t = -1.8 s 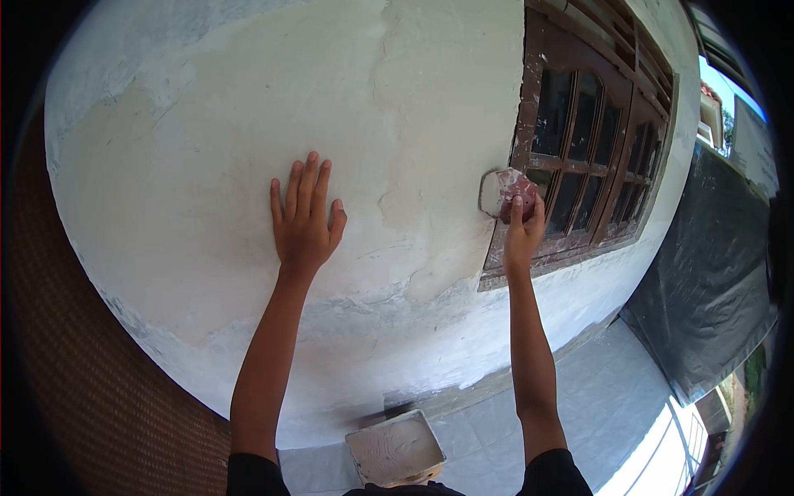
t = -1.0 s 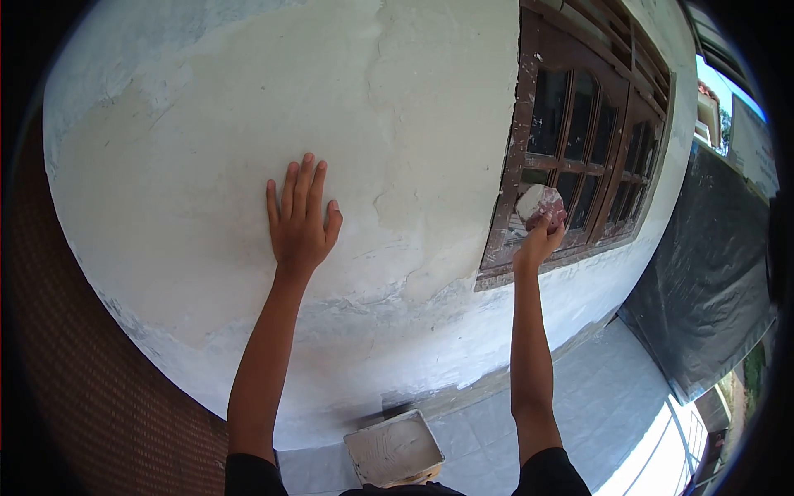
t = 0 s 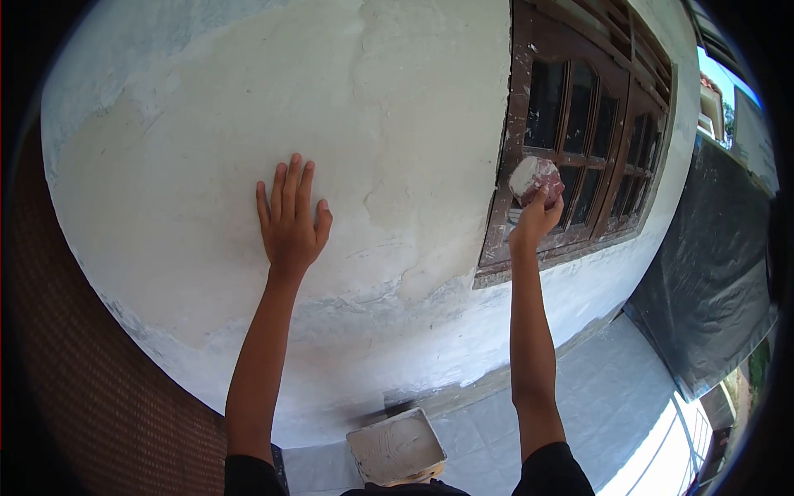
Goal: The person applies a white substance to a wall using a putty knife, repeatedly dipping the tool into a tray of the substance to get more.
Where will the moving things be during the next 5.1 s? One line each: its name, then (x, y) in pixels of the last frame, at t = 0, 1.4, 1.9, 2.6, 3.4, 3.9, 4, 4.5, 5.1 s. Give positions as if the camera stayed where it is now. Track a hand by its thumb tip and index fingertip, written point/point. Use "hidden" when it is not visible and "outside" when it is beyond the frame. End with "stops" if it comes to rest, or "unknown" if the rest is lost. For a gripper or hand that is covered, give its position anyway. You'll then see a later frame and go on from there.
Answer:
red putty scraper smeared with white plaster: (536, 181) (526, 187) (541, 182) (523, 169) (509, 174) (540, 176) (526, 170) (515, 172) (516, 172)
right hand: (539, 183)/(544, 178) (536, 191)/(540, 187) (550, 189)/(551, 185) (535, 178)/(538, 169) (529, 179)/(532, 168) (540, 174)/(542, 169) (539, 176)/(541, 168) (528, 179)/(528, 174) (535, 177)/(533, 168)

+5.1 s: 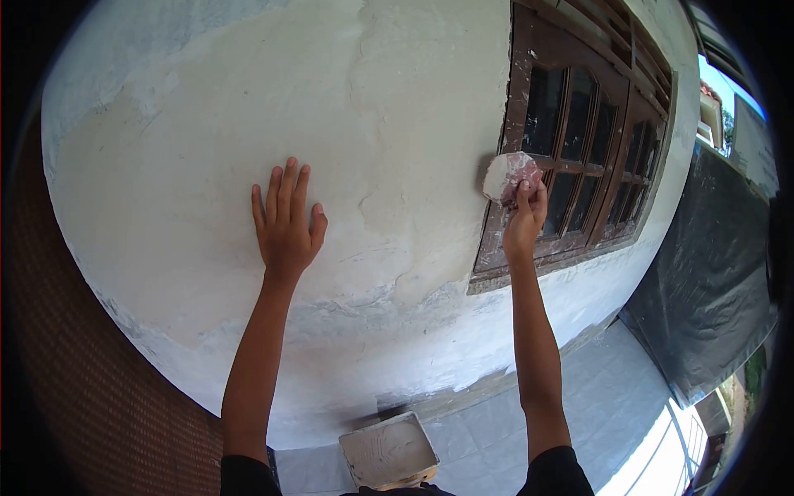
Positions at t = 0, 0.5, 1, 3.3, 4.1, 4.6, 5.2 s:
red putty scraper smeared with white plaster: (512, 179) (498, 180) (507, 176) (502, 181) (514, 183) (512, 183) (536, 184)
right hand: (532, 183)/(530, 175) (519, 184)/(514, 176) (522, 177)/(520, 170) (526, 185)/(525, 176) (529, 186)/(529, 181) (538, 186)/(537, 177) (545, 190)/(546, 185)

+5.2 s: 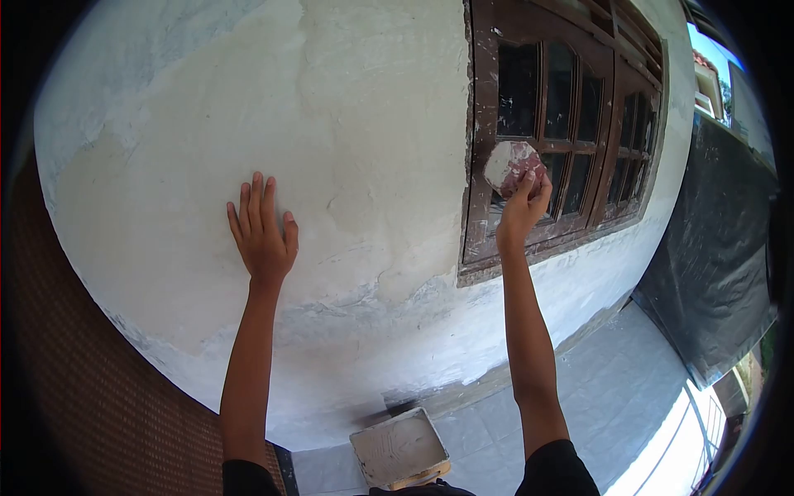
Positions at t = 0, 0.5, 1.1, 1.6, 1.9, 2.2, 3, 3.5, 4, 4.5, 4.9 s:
red putty scraper smeared with white plaster: (514, 167) (455, 171) (507, 157) (440, 175) (472, 164) (457, 188) (451, 195) (398, 205) (392, 203) (391, 211) (511, 183)
right hand: (523, 172)/(526, 167) (488, 166)/(492, 157) (514, 159)/(516, 153) (477, 169)/(481, 160) (488, 166)/(490, 160) (456, 190)/(462, 181) (455, 201)/(464, 194) (422, 204)/(431, 191) (415, 201)/(426, 189) (421, 205)/(430, 192) (528, 194)/(531, 190)

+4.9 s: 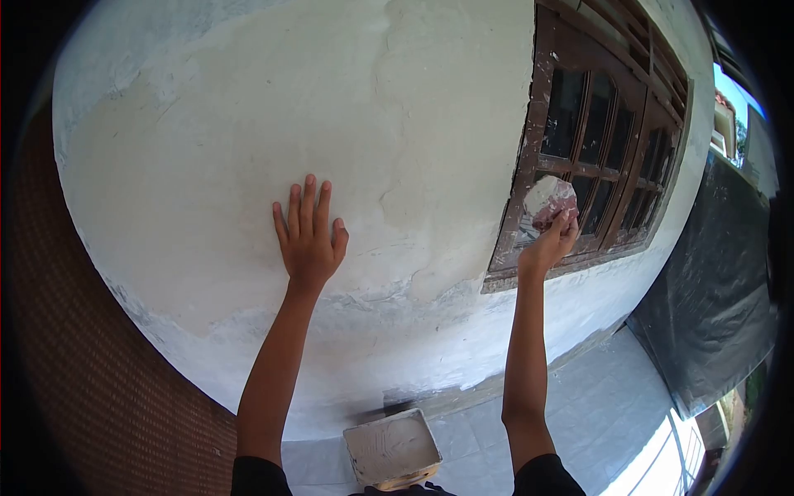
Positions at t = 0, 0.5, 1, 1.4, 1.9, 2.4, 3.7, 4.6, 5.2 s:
red putty scraper smeared with white plaster: (550, 201) (568, 208) (548, 195) (523, 197) (528, 203) (523, 206) (436, 309) (409, 449) (420, 468)
right hand: (565, 213)/(566, 209) (578, 218)/(576, 213) (563, 210)/(566, 205) (533, 201)/(534, 190) (543, 209)/(547, 203) (534, 212)/(538, 206) (444, 311)/(451, 294) (414, 448)/(415, 439) (423, 467)/(424, 458)

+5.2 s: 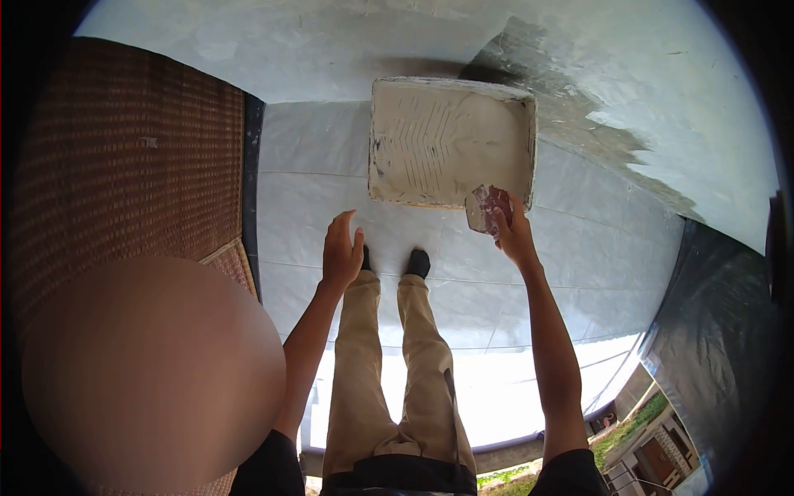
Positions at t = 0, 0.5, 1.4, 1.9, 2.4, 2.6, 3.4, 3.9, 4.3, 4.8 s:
red putty scraper smeared with white plaster: (489, 210) (485, 182) (455, 185) (436, 179) (459, 182) (481, 184) hidden hidden hidden hidden
left hand: (359, 229)/(353, 211) (374, 204)/(365, 182) (375, 200)/(365, 179) unknown
right hand: (496, 211)/(503, 193) (495, 182)/(501, 165) (467, 187)/(458, 172) (447, 177)/(431, 165) (455, 171)/(439, 166) (474, 167)/(461, 167) unknown

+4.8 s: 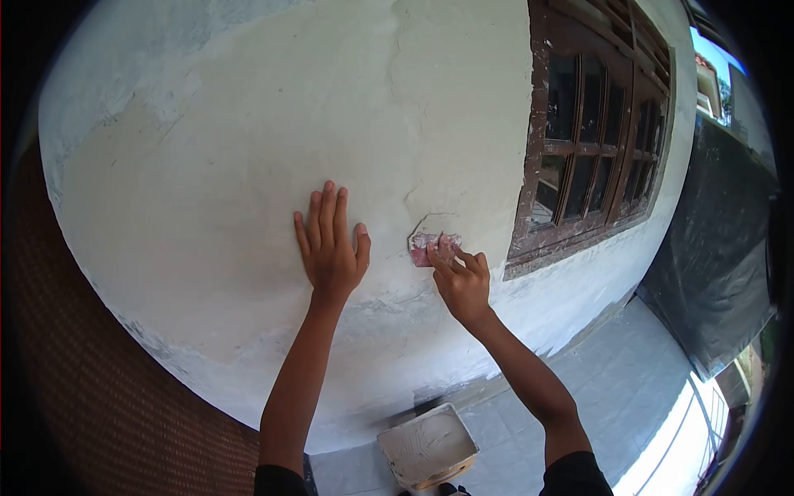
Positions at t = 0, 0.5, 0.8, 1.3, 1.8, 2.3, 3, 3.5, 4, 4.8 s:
red putty scraper smeared with white plaster: (434, 241) (427, 290) (434, 282) (464, 218) (495, 195) (485, 203) (444, 224) (503, 185) (545, 194) (459, 246)
left hand: (356, 227)/(341, 191) (361, 227)/(346, 191) (369, 217)/(353, 180) (369, 215)/(351, 182) unknown
right hand: (442, 265)/(432, 247) (439, 308)/(425, 295) (454, 292)/(447, 281) (470, 221)/(478, 208) (498, 196)/(508, 188) (497, 203)/(507, 195) (456, 227)/(466, 211) (507, 188)/(517, 182) (551, 194)/(554, 197) (471, 247)/(479, 234)

